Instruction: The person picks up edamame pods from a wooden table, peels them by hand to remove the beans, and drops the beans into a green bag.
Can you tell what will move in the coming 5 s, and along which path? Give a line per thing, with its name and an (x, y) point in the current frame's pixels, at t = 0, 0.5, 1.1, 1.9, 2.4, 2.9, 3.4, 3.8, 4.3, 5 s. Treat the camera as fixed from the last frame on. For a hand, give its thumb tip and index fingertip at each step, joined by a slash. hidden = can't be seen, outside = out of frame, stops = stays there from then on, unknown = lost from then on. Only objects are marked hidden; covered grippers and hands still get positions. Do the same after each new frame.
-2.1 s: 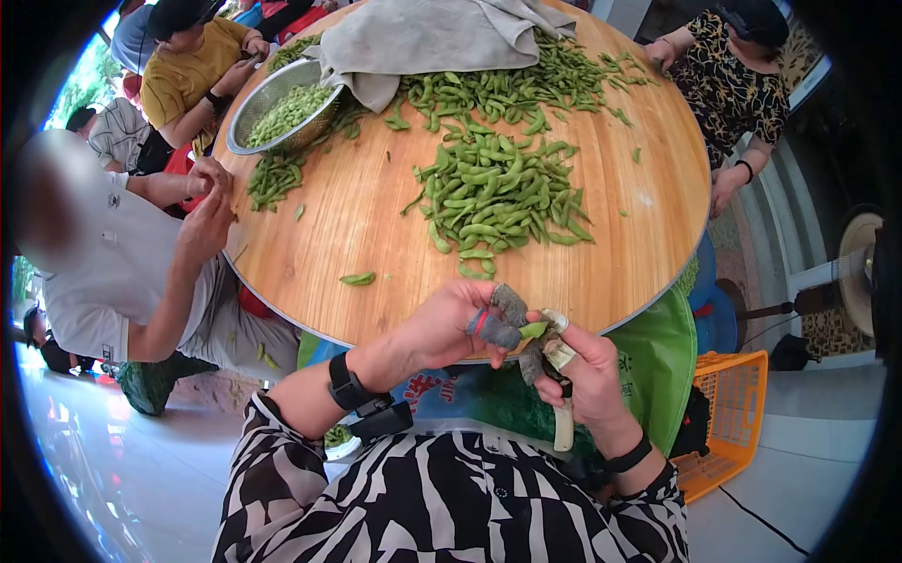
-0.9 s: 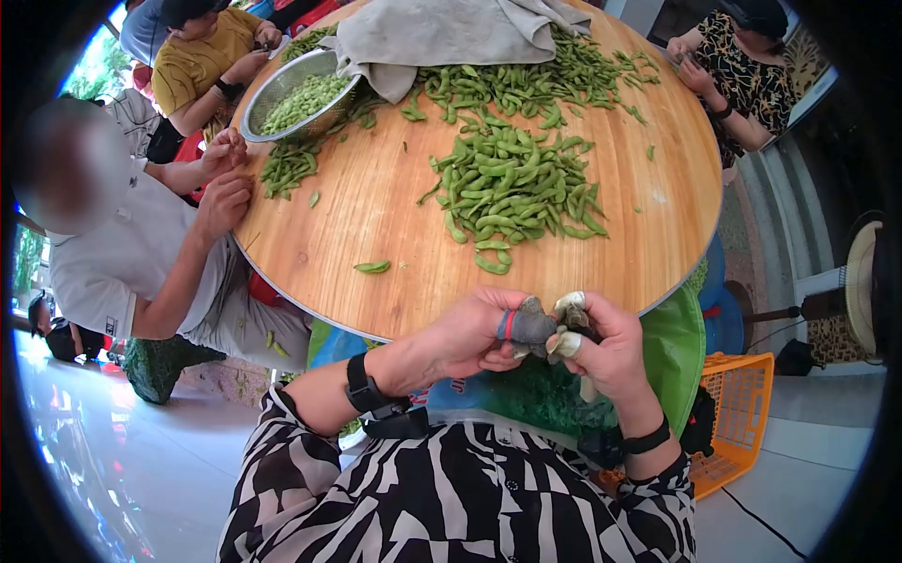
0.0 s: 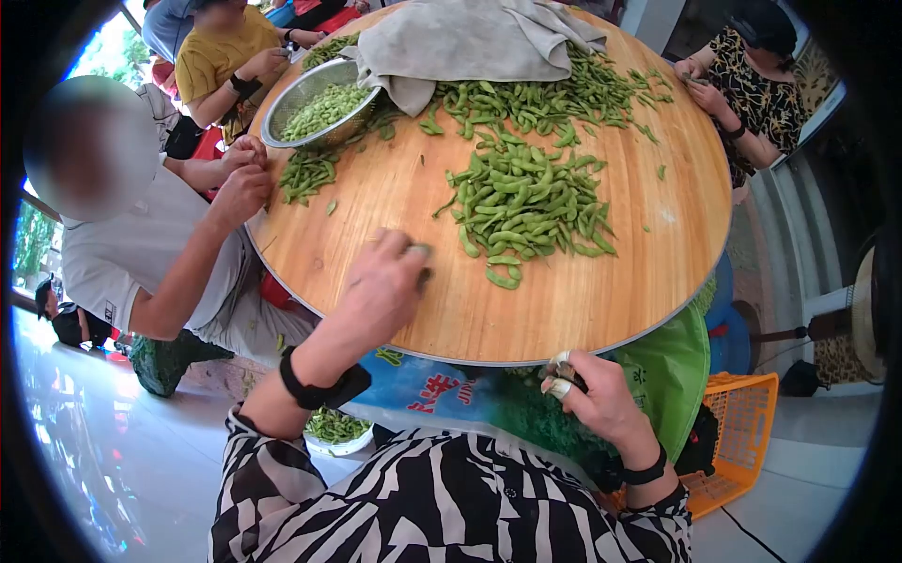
small knife with cream handle: (582, 404) (578, 408) (569, 407) (573, 420) (571, 414) (580, 413) (588, 412) (588, 414) (585, 410) (580, 407)
green edamame pod: (463, 326) (397, 292) stops
green edamame pod: (503, 260) (525, 283) (555, 315) (554, 326) (562, 323) (534, 353) hidden hidden hidden (411, 274)
green edamame pod: (498, 280) (498, 280) (498, 280) (498, 280) (498, 280) (498, 280) (498, 280) (498, 280) (509, 294) (487, 287)
green edamame pod: (514, 274) (514, 274) (514, 274) (514, 274) (514, 274) (514, 274) (514, 274) (514, 274) (514, 274) (537, 297)
left hand: (409, 271)/(417, 248) (494, 271)/(501, 255) (538, 321)/(540, 289) (525, 339)/(549, 314) (546, 326)/(545, 329) (535, 328)/(532, 339) (521, 378)/(509, 373) (467, 294)/(479, 281) (485, 294)/(499, 278) (504, 292)/(517, 280)
right hand: (549, 388)/(557, 374) (575, 356)/(553, 328) (575, 341)/(551, 306) (574, 340)/(550, 311) (569, 347)/(551, 323) (546, 353)/(553, 327) (559, 375)/(556, 367) (567, 371)/(555, 358) (582, 362)/(560, 334) (579, 358)/(558, 328)

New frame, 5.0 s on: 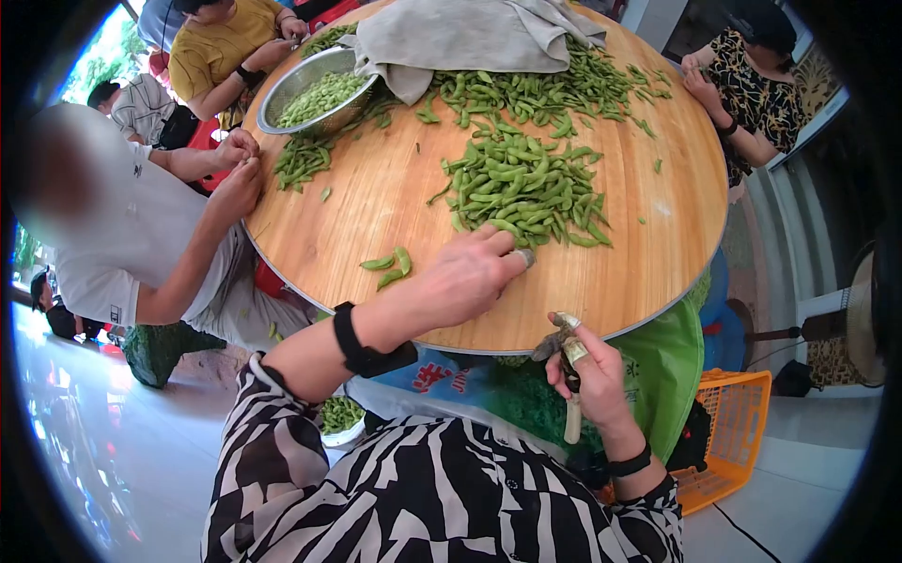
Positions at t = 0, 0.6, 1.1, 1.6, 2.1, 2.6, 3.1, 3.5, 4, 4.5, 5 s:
green edamame pod: (481, 275) (459, 268) stops
green edamame pod: (532, 285) (554, 308) (552, 312) (558, 345) (508, 312) (460, 280) (417, 251) stops
green edamame pod: hidden (461, 229) (461, 229) (461, 229) (461, 229) (464, 245) (541, 287) (548, 303) (547, 318) (546, 331) (559, 326)
left hand: (498, 279)/(512, 267) (541, 311)/(546, 285) (535, 318)/(540, 275) (548, 335)/(558, 311) (425, 256)/(438, 241) (450, 250)/(457, 236) (522, 297)/(527, 268) (530, 308)/(537, 280) (524, 300)/(534, 267) (548, 336)/(554, 308) (537, 332)/(552, 312)
right hand: (573, 347)/(552, 317) (573, 332)/(554, 295) (566, 341)/(553, 303) (557, 363)/(563, 331) (547, 372)/(553, 353) (577, 352)/(554, 321) (569, 327)/(548, 289) (574, 331)/(550, 293) (560, 343)/(544, 310) (570, 354)/(553, 326) (572, 339)/(554, 314)

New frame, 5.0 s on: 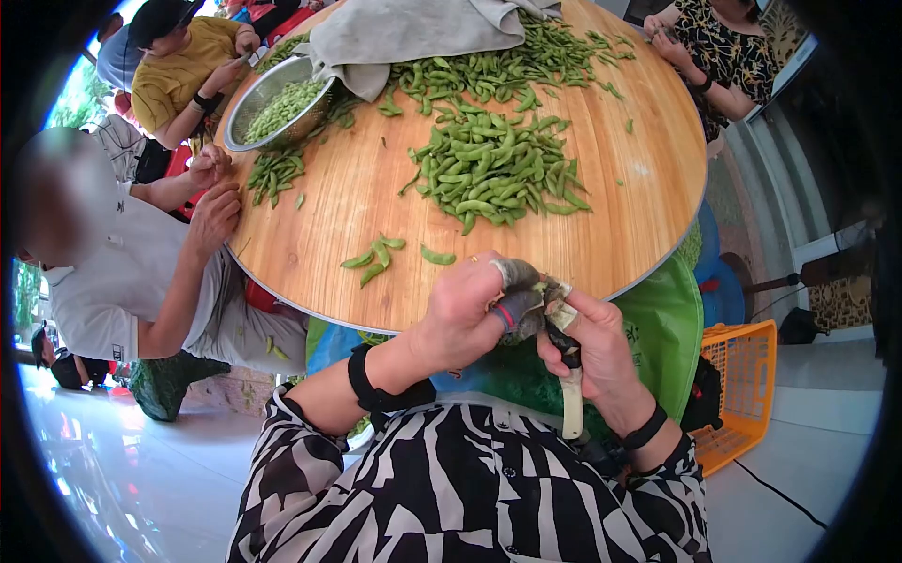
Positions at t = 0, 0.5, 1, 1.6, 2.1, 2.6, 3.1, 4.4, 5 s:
small knife with cream handle: (571, 377) hidden hidden hidden hidden hidden (566, 374) (561, 357) (556, 366)
green edamame pod: (437, 256) (437, 256) (437, 256) (437, 256) (437, 256) (368, 258) hidden hidden hidden
left hand: (521, 305)/(533, 283) (535, 301)/(538, 301) (520, 317)/(529, 303) (518, 338)/(534, 316) (536, 353)/(541, 327) (354, 274)/(361, 260) (409, 256)/(416, 239) (455, 214)/(454, 203) (509, 271)/(507, 250)
right hand: (558, 308)/(537, 285) (547, 313)/(551, 304) (543, 323)/(554, 308) (539, 348)/(550, 332) (569, 347)/(575, 335) (562, 342)/(565, 333) (571, 294)/(546, 301) (558, 294)/(528, 270) (560, 296)/(528, 266)

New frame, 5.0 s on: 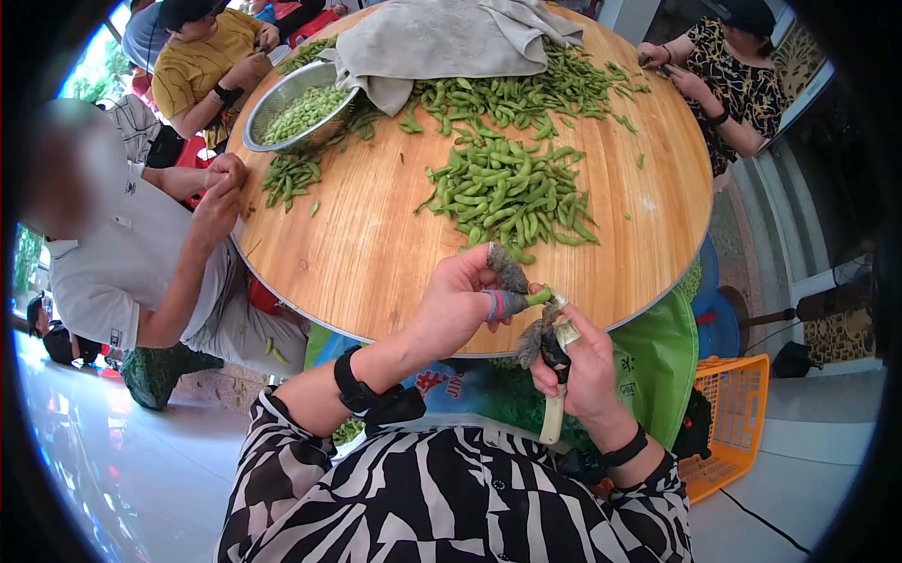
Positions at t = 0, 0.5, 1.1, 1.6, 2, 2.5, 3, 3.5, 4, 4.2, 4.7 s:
green edamame pod: (537, 297) (544, 314) (545, 303) (539, 332) hidden hidden hidden hidden hidden hidden hidden
green edamame pod: hidden hidden hidden hidden hidden hidden hidden hidden hidden (480, 253) (527, 294)
left hand: (518, 299)/(519, 278) (515, 305)/(522, 288) (527, 305)/(527, 307) (529, 317)/(526, 330) (540, 348)/(537, 360) (533, 366)/(539, 366) (527, 402)/(556, 384) (309, 371)/(310, 363) (478, 253)/(474, 240) (474, 265)/(466, 250) (513, 302)/(517, 286)
right hand: (566, 326)/(537, 294) (567, 329)/(541, 298) (565, 325)/(538, 301) (546, 333)/(552, 317) (560, 358)/(559, 343) (558, 372)/(558, 355) (570, 387)/(566, 372) (532, 394)/(534, 372) (550, 366)/(534, 346) (554, 341)/(529, 319) (551, 318)/(525, 290)

